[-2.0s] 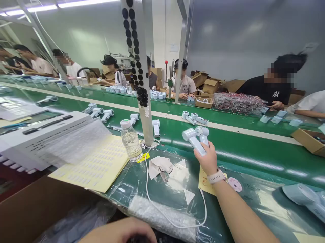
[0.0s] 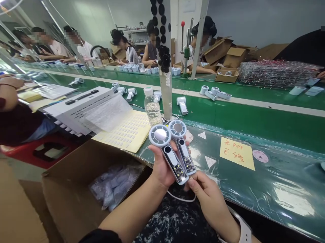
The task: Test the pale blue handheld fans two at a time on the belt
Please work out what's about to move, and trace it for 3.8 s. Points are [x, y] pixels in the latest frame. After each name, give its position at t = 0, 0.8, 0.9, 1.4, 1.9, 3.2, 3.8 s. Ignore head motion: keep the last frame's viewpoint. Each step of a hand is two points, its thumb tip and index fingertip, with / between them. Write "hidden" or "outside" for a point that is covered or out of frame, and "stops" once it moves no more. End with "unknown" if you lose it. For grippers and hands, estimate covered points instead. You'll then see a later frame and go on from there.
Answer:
pale blue handheld fan: [167, 149] [182, 162] [195, 171] [192, 156] [196, 160] [186, 160] [189, 162]
pale blue handheld fan: [182, 143] [197, 149] [204, 142] [230, 162] [229, 165] [220, 169] [219, 171]
white charging cable: [176, 198] [172, 167] [171, 163] [169, 148] stops
left hand: [150, 143]/[174, 151] [182, 167]/[189, 157] [195, 181]/[195, 161] [190, 148]/[197, 161] [204, 175]/[201, 158] [193, 168]/[191, 158] [196, 170]/[192, 162]
right hand: [186, 177]/[186, 191] [210, 161]/[209, 146] [203, 168]/[197, 151] [225, 162]/[218, 164] [226, 164]/[218, 166] [217, 172]/[210, 170] [216, 174]/[209, 172]

